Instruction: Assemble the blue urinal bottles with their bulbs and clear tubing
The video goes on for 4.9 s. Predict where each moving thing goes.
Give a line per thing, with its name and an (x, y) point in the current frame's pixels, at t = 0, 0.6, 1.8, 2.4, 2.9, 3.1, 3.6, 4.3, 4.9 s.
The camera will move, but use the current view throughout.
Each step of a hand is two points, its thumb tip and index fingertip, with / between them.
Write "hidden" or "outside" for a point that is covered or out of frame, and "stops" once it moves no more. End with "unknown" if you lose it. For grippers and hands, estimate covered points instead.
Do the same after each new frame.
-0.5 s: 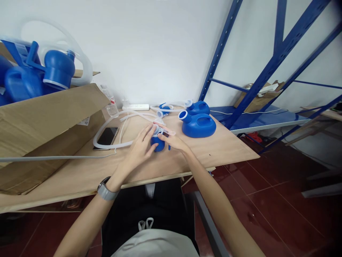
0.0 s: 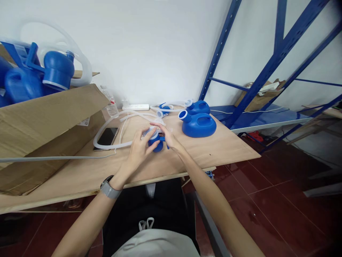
left hand: (156, 140)/(156, 128) (155, 136)/(151, 128) (161, 136)/(163, 131) (159, 134)/(162, 133) (158, 132)/(158, 131) (159, 132)/(159, 130) (159, 132)/(160, 129) (158, 132)/(158, 130) (155, 134)/(157, 132)
right hand: (157, 122)/(149, 123) (168, 123)/(160, 128) (164, 130)/(159, 130) (163, 130)/(158, 133) (164, 130)/(161, 122) (164, 130)/(158, 126) (163, 130)/(158, 125) (163, 133)/(160, 122) (161, 134)/(159, 125)

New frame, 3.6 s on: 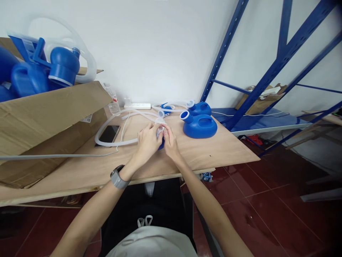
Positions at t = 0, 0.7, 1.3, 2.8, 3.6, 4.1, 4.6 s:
blue bulb with handle: (161, 143) (162, 144) (160, 143) (159, 140) (153, 142) (154, 133) (139, 131)
clear tubing with cap: (97, 138) (97, 138) (97, 138) (97, 138) (95, 139) (97, 135) (91, 141)
left hand: (160, 132)/(162, 129) (159, 131)/(160, 129) (157, 133)/(159, 131) (158, 132)/(155, 134) (156, 145)/(150, 136) (155, 133)/(150, 126) (168, 100)/(168, 104)
right hand: (165, 130)/(160, 124) (165, 132)/(162, 121) (163, 134)/(161, 125) (180, 131)/(178, 133) (165, 123)/(162, 120) (176, 105)/(174, 102) (174, 109)/(172, 106)

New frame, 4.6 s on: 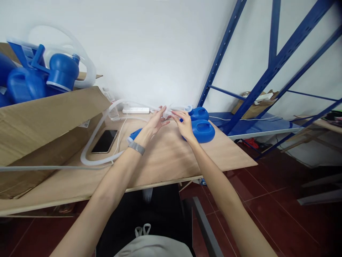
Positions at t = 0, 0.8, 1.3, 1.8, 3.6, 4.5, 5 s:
clear tubing with cap: (88, 146) (105, 136) (95, 141) (93, 143) (95, 139) stops
blue urinal bottle: (201, 131) (195, 132) (188, 131) (181, 131) hidden (177, 132) (177, 132)
left hand: (167, 105)/(166, 108) (182, 117)/(179, 114) (172, 118)/(172, 117) (164, 118)/(163, 114) (164, 118)/(158, 113) (166, 116)/(166, 117) (166, 117)/(166, 117)
right hand: (173, 114)/(170, 111) (181, 127)/(184, 120) (174, 126)/(179, 121) (169, 126)/(173, 118) unknown

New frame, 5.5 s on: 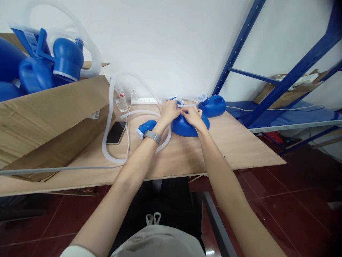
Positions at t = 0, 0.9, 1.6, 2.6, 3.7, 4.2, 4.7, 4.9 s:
blue bulb with handle: (146, 128) (146, 128) (146, 128) (146, 128) (152, 121) (139, 113) (138, 109) (144, 109)
blue urinal bottle: (189, 124) (191, 124) (190, 124) (190, 125) (207, 125) (204, 123) stops
left hand: (177, 109)/(177, 108) (177, 109)/(177, 110) (175, 108)/(175, 106) (175, 108)/(177, 106) (150, 127)/(146, 119) (139, 122)/(133, 110) (141, 119)/(130, 107) (145, 119)/(136, 106)
right hand: (180, 110)/(178, 113) (184, 110)/(177, 111) (179, 110)/(177, 113) (179, 111)/(179, 112) (193, 112)/(189, 108) (158, 122)/(158, 116) (190, 109)/(185, 100) (201, 106)/(198, 96)

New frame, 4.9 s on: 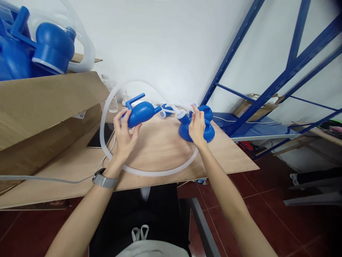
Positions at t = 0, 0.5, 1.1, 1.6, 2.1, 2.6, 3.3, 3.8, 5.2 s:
blue bulb with handle: (141, 114) (143, 115) (149, 118) (147, 122) (151, 127) (151, 123) (152, 127) (155, 131) (140, 123)
clear tubing with cap: (102, 132) (104, 132) (108, 135) (112, 138) (113, 141) (109, 140) (115, 139) (113, 136) (109, 137)
translucent white bulb lid: hidden hidden hidden (129, 127) (133, 136) (138, 131) (139, 136) (139, 139) (126, 129)
left hand: (140, 124)/(131, 109) (140, 125)/(134, 111) (146, 128)/(140, 116) (146, 124)/(134, 113) (156, 138)/(134, 119) (154, 127)/(140, 119) (159, 130)/(141, 124) (158, 143)/(144, 137) (146, 126)/(124, 117)
right hand: (194, 115)/(191, 105) (187, 116)/(184, 109) (174, 116)/(172, 113) (170, 120)/(167, 117) (171, 120)/(167, 121) (169, 115)/(164, 117) (166, 121)/(163, 120) (163, 124)/(165, 126) (156, 120)/(157, 113)

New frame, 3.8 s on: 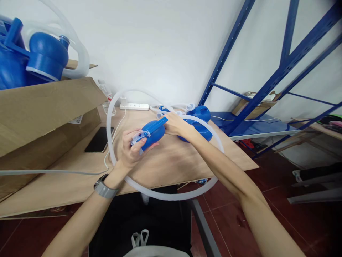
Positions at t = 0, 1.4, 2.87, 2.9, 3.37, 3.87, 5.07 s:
blue bulb with handle: (151, 134) (136, 126) (136, 128) (136, 128) (136, 127) (134, 126) (145, 126)
clear tubing with cap: (110, 141) (106, 141) (106, 142) (106, 142) (106, 140) (110, 124) (106, 142)
translucent white bulb lid: (136, 142) (123, 133) (122, 136) (122, 137) (121, 135) (116, 132) hidden
left hand: (155, 145)/(141, 141) (142, 129)/(120, 121) (142, 132)/(120, 125) (142, 132)/(120, 125) (141, 131)/(119, 124) (130, 125)/(119, 125) (146, 131)/(143, 122)
right hand: (160, 126)/(162, 128) (153, 122)/(154, 115) (150, 119)/(148, 117) (150, 119)/(148, 118) (151, 120)/(148, 118) (147, 119)/(146, 117) (157, 128)/(157, 126)

